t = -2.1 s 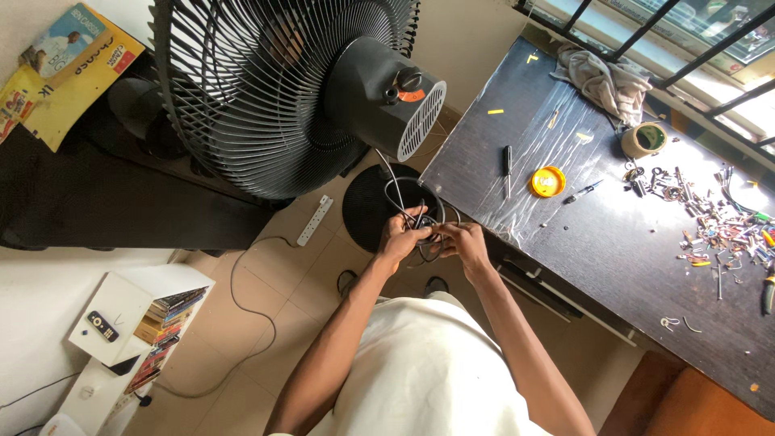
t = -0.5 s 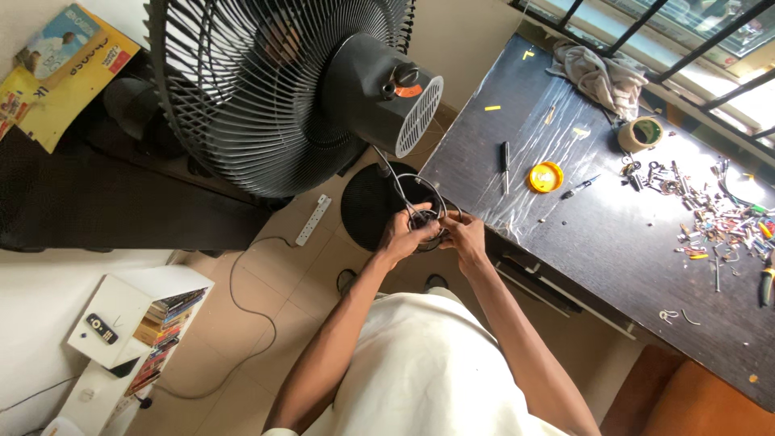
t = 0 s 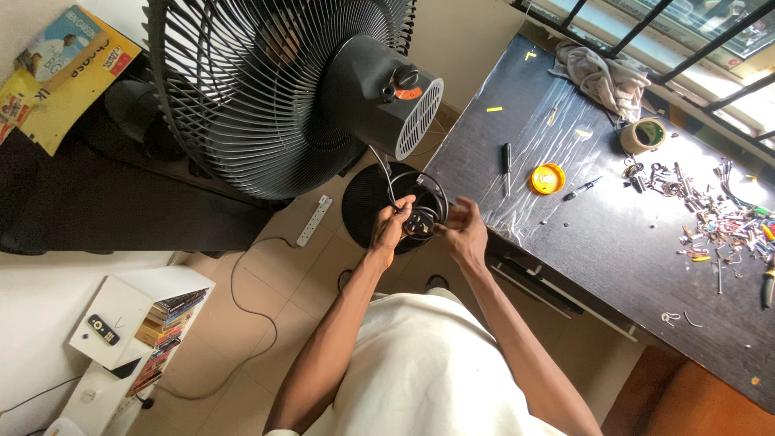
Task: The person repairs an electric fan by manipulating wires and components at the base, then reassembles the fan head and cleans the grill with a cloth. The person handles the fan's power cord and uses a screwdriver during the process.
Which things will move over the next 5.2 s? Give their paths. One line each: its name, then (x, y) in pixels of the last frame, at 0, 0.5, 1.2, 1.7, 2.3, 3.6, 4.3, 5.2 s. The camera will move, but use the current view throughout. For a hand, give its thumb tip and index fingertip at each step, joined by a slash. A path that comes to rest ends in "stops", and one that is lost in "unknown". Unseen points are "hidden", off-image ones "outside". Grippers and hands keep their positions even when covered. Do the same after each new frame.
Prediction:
black fan power cord with plug: (420, 218) (415, 223) (418, 216) (421, 224) (406, 230) (371, 278) (346, 264) (361, 262)
left hand: (408, 207)/(414, 201) (397, 193)/(413, 193) (392, 191)/(410, 200) (422, 210)/(428, 218) (391, 226)/(397, 221) (361, 267)/(362, 250) (338, 264)/(334, 255) (329, 244)/(340, 245)
right hand: (435, 230)/(456, 202) (410, 243)/(431, 203) (431, 226)/(432, 206) (431, 224)/(430, 213) (424, 238)/(421, 208) (373, 312)/(374, 315) (366, 246)/(359, 247) (376, 262)/(390, 275)

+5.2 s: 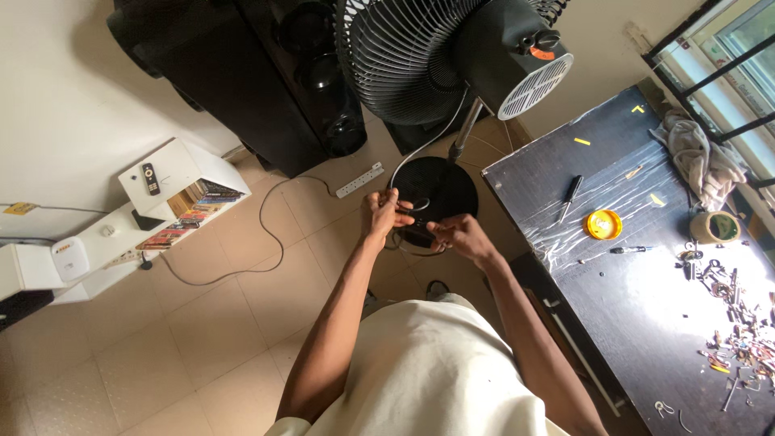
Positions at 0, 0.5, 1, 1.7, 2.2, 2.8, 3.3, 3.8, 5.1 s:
black fan power cord with plug: (415, 218) (412, 227) (404, 238) (388, 217) (363, 202) (390, 219) (413, 240) (390, 255) outside
left hand: (395, 189)/(402, 197) (400, 195)/(411, 200) (400, 195)/(414, 199) (382, 227)/(385, 233) (351, 221)/(361, 227) (379, 221)/(388, 212) (390, 215)/(397, 219) (412, 234)/(418, 241) outside
right hand: (431, 223)/(435, 241) (422, 235)/(424, 214) (426, 253)/(404, 240) (414, 190)/(409, 187) (403, 203)/(392, 204) (384, 227)/(376, 226) (432, 240)/(432, 240) (373, 317)/(379, 323) outside

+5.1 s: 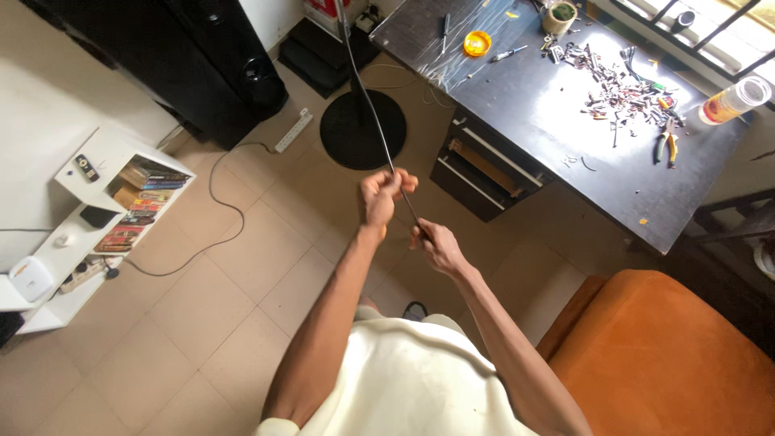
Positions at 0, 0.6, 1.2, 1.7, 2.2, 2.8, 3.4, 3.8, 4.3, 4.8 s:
black fan power cord with plug: (401, 191) (426, 213) (392, 225) (375, 174) (321, 128) (311, 42) outside outside outside outside
left hand: (398, 173)/(408, 176) (417, 264)/(424, 256) (405, 226)/(404, 237) (344, 149)/(352, 139) (308, 96)/(301, 101) (341, 77)/(344, 78) outside outside outside outside
right hand: (426, 238)/(418, 238) (415, 221)/(417, 230) (403, 260)/(409, 255) (402, 200)/(402, 202) (378, 129)/(382, 146) (297, 6)/(296, 13) outside outside outside outside

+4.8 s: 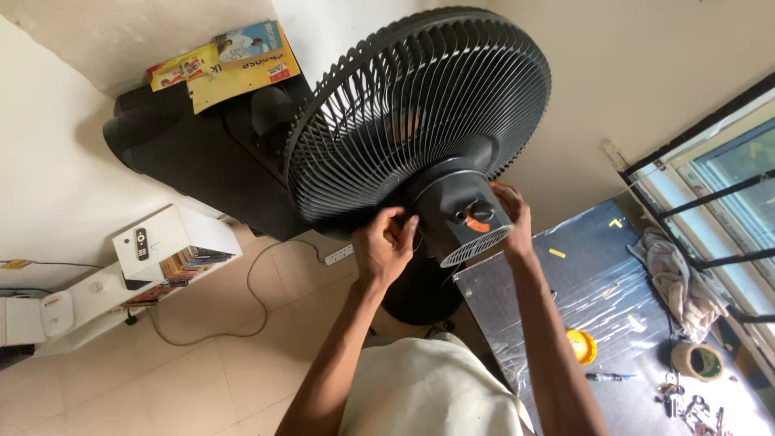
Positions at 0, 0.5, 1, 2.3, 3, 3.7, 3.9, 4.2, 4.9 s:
black fan power cord with plug: (442, 176) (466, 216) (499, 266) (519, 261) (477, 194) (452, 173) (448, 173) (450, 175) (482, 283)
left hand: (417, 216)/(406, 210) (450, 259)/(443, 261) (463, 298)/(461, 291) (524, 277)/(524, 252) (443, 199)/(442, 196) (411, 215)/(407, 210) (415, 227)/(410, 215) (417, 225)/(410, 218) (448, 259)/(449, 257)
right hand: (490, 205)/(489, 191) (493, 211)/(492, 203) (544, 237)/(542, 224) (512, 262)/(512, 247) (512, 210)/(512, 202) (527, 198)/(516, 191) (456, 249)/(465, 227) (434, 251)/(442, 238) (515, 256)/(505, 267)

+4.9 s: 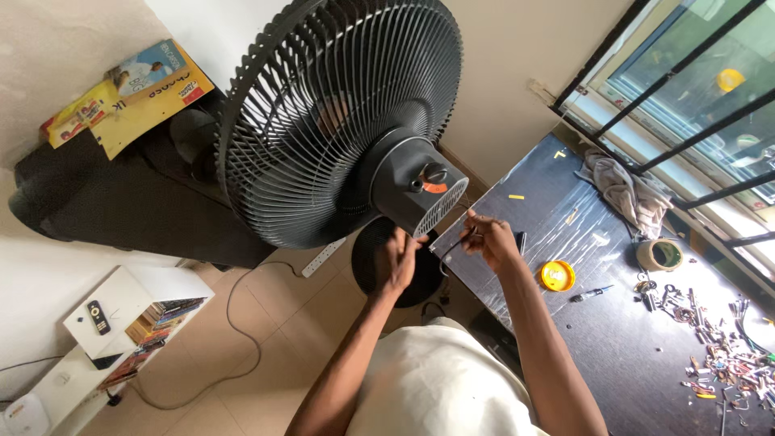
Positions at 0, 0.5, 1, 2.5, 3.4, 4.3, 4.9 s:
black fan power cord with plug: (451, 246) (456, 238) (453, 185) (396, 164) (393, 166) (429, 243) (438, 236)
left hand: (413, 233)/(414, 231) (434, 253)/(433, 248) (411, 214)/(408, 213) (377, 214)/(371, 217) (385, 222)/(384, 221) (425, 262)/(418, 248) (409, 238)/(408, 234)
right hand: (474, 212)/(468, 225) (484, 229)/(477, 211) (500, 165)/(495, 154) (446, 161)/(436, 146) (447, 185)/(443, 176) (445, 234)/(435, 239) (482, 230)/(473, 220)

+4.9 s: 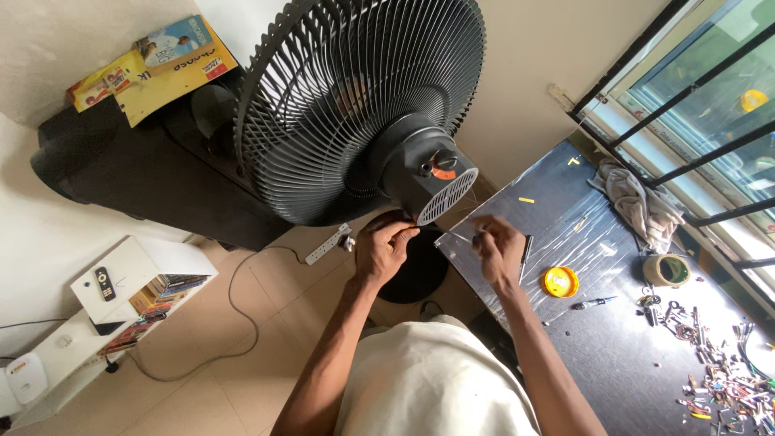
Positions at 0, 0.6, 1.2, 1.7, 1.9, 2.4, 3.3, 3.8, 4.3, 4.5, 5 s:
black fan power cord with plug: (442, 230) (448, 183) (417, 136) (412, 135) (405, 139) (395, 142) (407, 147) (408, 145) (403, 136) (400, 137) (397, 139)
left hand: (413, 230)/(413, 226) (415, 198)/(411, 191) (402, 149)/(397, 143) (392, 154)/(384, 148) (378, 166)/(372, 165) (368, 194)/(364, 190) (392, 213)/(387, 216) (409, 212)/(397, 221) (384, 209)/(383, 202) stops
right hand: (486, 228)/(478, 218) (482, 177)/(479, 165) (451, 166)/(444, 158) (460, 167)/(459, 164) (452, 167)/(465, 159) (446, 137)/(443, 141) (456, 176)/(450, 178) (423, 229)/(406, 246) (461, 152)/(456, 143) (446, 142)/(440, 130) (446, 145)/(429, 123)

